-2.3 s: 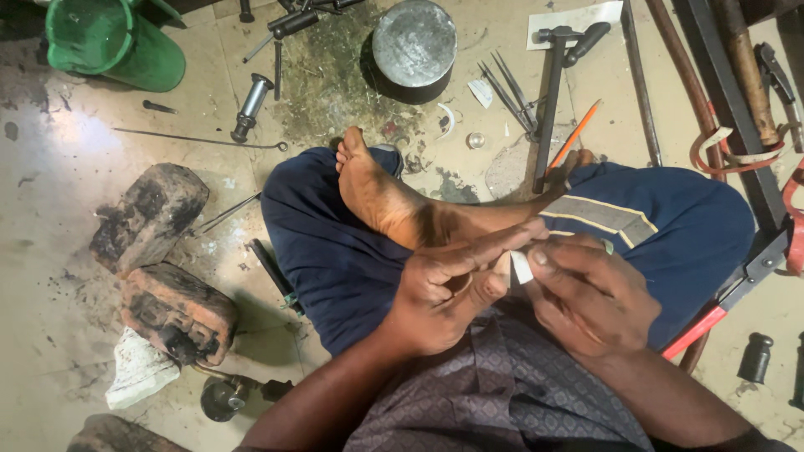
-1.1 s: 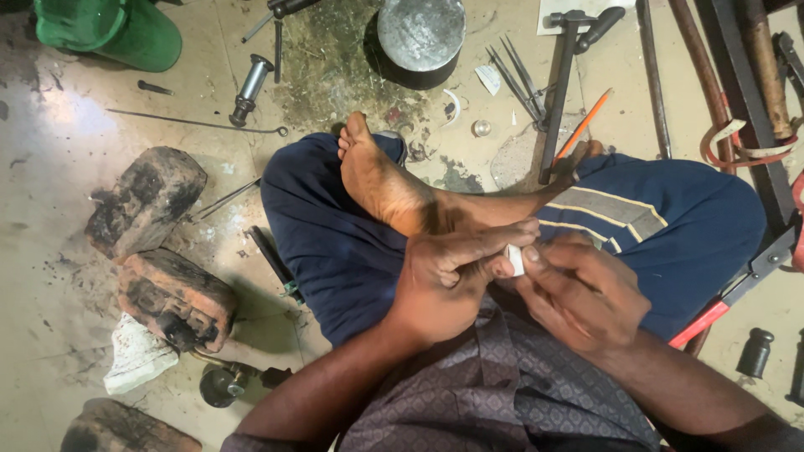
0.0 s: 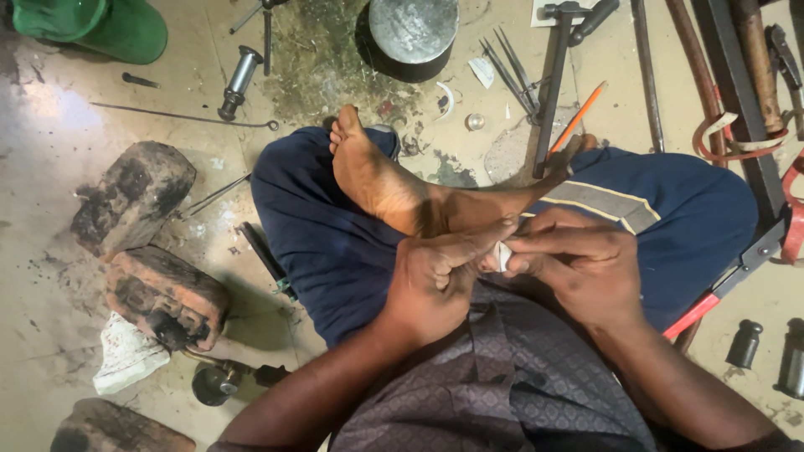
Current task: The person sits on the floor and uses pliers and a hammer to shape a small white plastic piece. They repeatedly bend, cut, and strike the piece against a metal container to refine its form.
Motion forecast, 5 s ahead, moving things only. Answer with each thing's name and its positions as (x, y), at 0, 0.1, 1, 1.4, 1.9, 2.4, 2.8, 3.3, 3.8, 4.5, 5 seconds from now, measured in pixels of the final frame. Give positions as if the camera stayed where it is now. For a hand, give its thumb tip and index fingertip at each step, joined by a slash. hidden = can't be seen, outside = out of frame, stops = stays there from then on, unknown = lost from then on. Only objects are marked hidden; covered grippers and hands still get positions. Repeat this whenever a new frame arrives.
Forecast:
small white bent piece: (502, 256) (501, 253) (511, 245) (508, 264) (518, 252) (513, 253) (512, 233) (499, 250) (493, 228) (483, 207) (478, 196)
left hand: (472, 260)/(509, 218) (472, 257)/(506, 218) (485, 265)/(505, 208) (475, 269)/(509, 218) (486, 264)/(508, 214) (492, 261)/(499, 228) (498, 253)/(500, 214) (492, 255)/(489, 239) (487, 223)/(484, 224) (432, 183)/(435, 173) (468, 209)/(469, 180)
right hand: (514, 257)/(513, 242) (512, 256)/(509, 243) (530, 250)/(531, 226) (522, 270)/(530, 252) (522, 260)/(534, 236) (524, 257)/(527, 237) (523, 244)/(531, 223) (517, 259)/(516, 240) (509, 234)/(502, 219) (766, 287)/(785, 278) (662, 309)/(706, 311)

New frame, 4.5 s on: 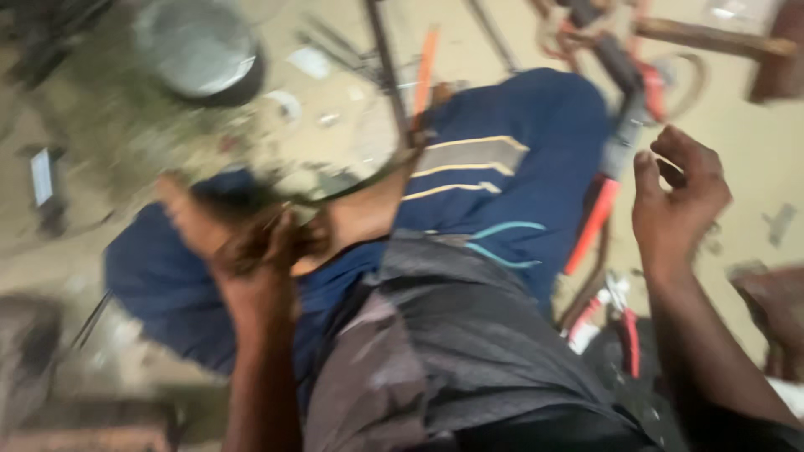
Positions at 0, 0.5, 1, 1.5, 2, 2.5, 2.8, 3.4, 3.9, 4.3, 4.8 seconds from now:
small white bent piece: (348, 224) (347, 207) (342, 193) (334, 175) (240, 157) (254, 174) (245, 182) (266, 171) (211, 133) (162, 160) (187, 168)
red-handled metal shears: (612, 176) (611, 170) (616, 170) (681, 196) (527, 175) (476, 208) (472, 212) (447, 222) (427, 206) (425, 205) (424, 216)
left hand: (291, 219)/(291, 206) (342, 227)/(331, 195) (356, 214)/(344, 198) (333, 193)/(334, 170) (242, 157)/(229, 126) (244, 186)/(235, 157) (236, 191)/(226, 164) (245, 167)/(249, 150) (199, 137)/(230, 139) (148, 153)/(158, 130) (178, 164)/(202, 177)
right hand: (639, 168)/(650, 153) (578, 211)/(613, 196) (590, 212)/(586, 224) (639, 215)/(641, 201) (550, 238)/(548, 206) (517, 251)/(516, 212) (510, 247)/(505, 211) (495, 279)/(494, 252) (474, 272)/(463, 238) (478, 276)/(473, 269) (474, 277)/(463, 240)

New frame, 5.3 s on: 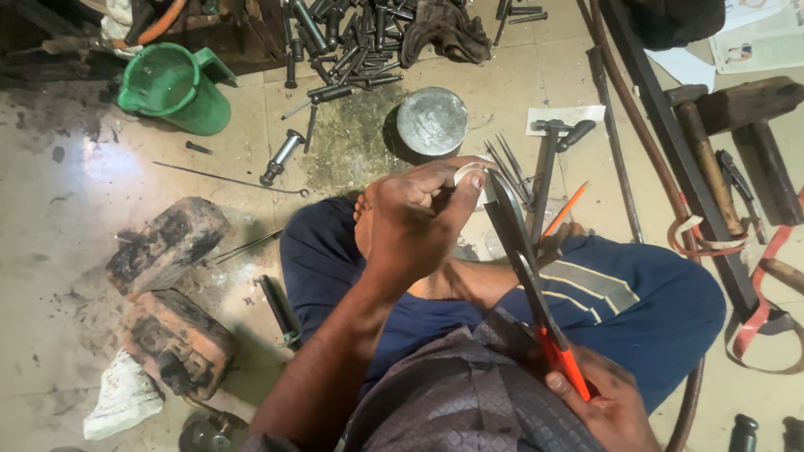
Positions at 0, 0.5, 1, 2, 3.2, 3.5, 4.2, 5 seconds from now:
small white bent piece: (472, 180) (471, 179) (472, 182) (481, 184) (484, 188) (471, 179) (457, 173) (424, 111)
red-handled metal shears: (536, 303) (530, 301) (527, 301) (520, 304) (512, 305) (509, 299) (504, 292) (497, 234)
left hand: (478, 177)/(474, 191) (474, 176)/(483, 169) (475, 182)/(486, 178) (487, 184)/(491, 204) (489, 186)/(501, 196) (475, 179)/(486, 184) (456, 169)/(465, 172) (426, 101)/(425, 110)
right hand: (551, 375)/(551, 345) (547, 377)/(551, 340) (541, 376)/(549, 333) (534, 368)/(537, 340) (529, 359)/(530, 347) (521, 344)/(532, 349) (513, 334)/(522, 334) (497, 265)/(494, 282)

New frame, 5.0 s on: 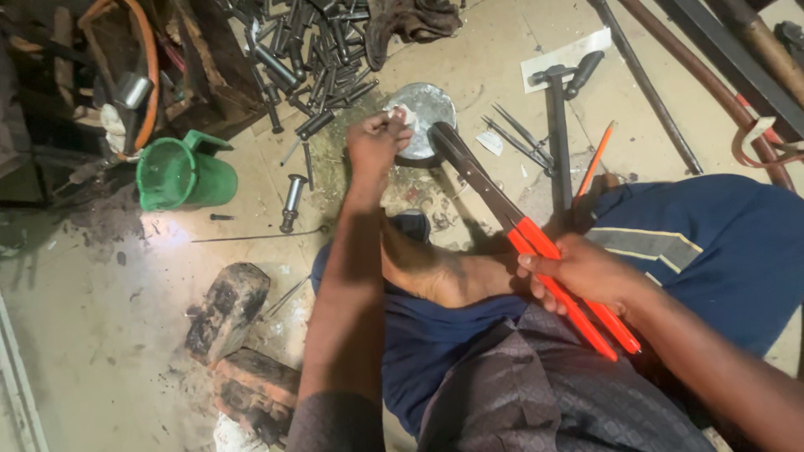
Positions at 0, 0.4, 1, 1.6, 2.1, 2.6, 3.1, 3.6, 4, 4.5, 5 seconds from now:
small white bent piece: (403, 117) (380, 143) (413, 166) (469, 152) (484, 153) (496, 151) (502, 156) (503, 153) (499, 158) (495, 160) (505, 161)
red-handled metal shears: (515, 226) (506, 241) (524, 257) (603, 289) (595, 298) (593, 302) (595, 304) (597, 306) (590, 297) stops
left hand: (401, 107)/(404, 115) (382, 144)/(382, 141) (401, 176)/(401, 156) (461, 162)/(458, 141) (466, 156)/(476, 139) (474, 156)/(483, 145) (484, 161)/(490, 150) (486, 160)/(493, 148) (483, 164)/(492, 152) (479, 168)/(490, 155) (489, 167)/(497, 155)
right hand: (523, 260)/(527, 277) (518, 282)/(534, 271) (539, 287)/(547, 272) (621, 338)/(609, 326) (619, 349)/(612, 336) (618, 353)/(611, 338) (615, 355)/(606, 323) (609, 351)/(605, 340) (599, 339)/(596, 333) (588, 330)/(584, 315) (600, 338)/(616, 331)

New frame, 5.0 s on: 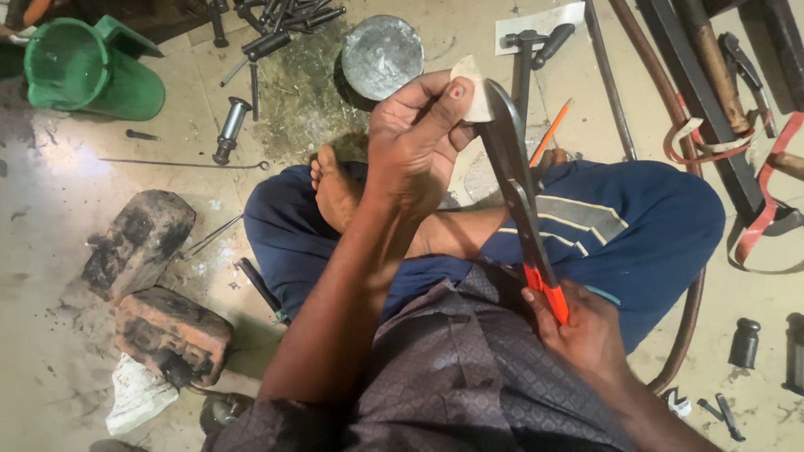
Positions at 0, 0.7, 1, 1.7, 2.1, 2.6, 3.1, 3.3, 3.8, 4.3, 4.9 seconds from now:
small white bent piece: (472, 90) (457, 91) (433, 89) (360, 49) (315, 62) (433, 177) (486, 236) (490, 234) (441, 200) (426, 184) (475, 203)
red-handled metal shears: (529, 244) (518, 238) (502, 222) (523, 209) (672, 236) (657, 245) stops
teal-handled pliers: (601, 298) (601, 298) (601, 298) (601, 298) (601, 298) (601, 298) hidden hidden hidden hidden (522, 275)
left hand: (456, 93)/(466, 84) (440, 92)/(449, 83) (418, 89)/(424, 81) (354, 42)/(356, 41) (309, 68)/(310, 60) (445, 183)/(447, 174) (474, 249)/(485, 230) (471, 242)/(454, 185) (436, 206)/(438, 193) (423, 192)/(421, 174) (465, 203)/(472, 196)
right hand: (530, 294)/(544, 290) (511, 282)/(519, 278) (505, 270)/(513, 282) (524, 240)/(518, 255) (650, 296)/(688, 278) (613, 271)/(630, 241) (501, 242)/(501, 219) (506, 231)/(512, 194) (545, 283)/(552, 267) (561, 311)/(565, 288) (558, 283)/(540, 295)

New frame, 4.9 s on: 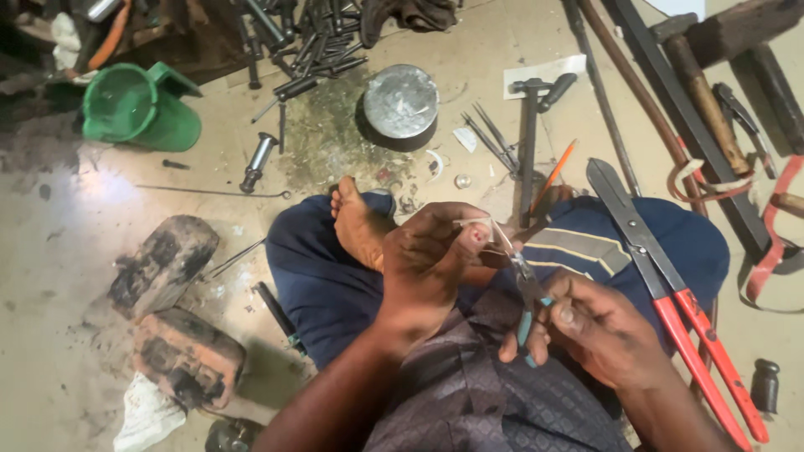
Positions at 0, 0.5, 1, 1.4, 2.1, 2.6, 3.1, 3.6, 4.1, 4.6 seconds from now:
small white bent piece: (487, 230) (492, 236) (508, 256) (510, 263) (510, 246) (509, 271) (524, 266) (524, 270) (524, 272) (518, 275)
teal-handled pliers: (531, 301) (551, 316) (550, 306) (544, 306) (548, 290) (563, 291) (572, 280) (563, 296) (567, 301) (561, 305)
left hand: (478, 229)/(485, 224) (484, 241)/(491, 236) (503, 266)/(510, 248) (504, 258)/(512, 246) (505, 235)/(501, 229) (502, 279)/(529, 234) (517, 273)/(528, 239) (513, 277)/(529, 245) (527, 287)/(524, 247) (517, 288)/(514, 248)
right hand: (567, 307)/(549, 320) (574, 318)/(566, 337) (575, 311)/(565, 332) (565, 323)/(544, 333) (536, 309)/(535, 316) (576, 299)/(572, 318) (556, 312)/(574, 304) (552, 320)/(569, 312) stops

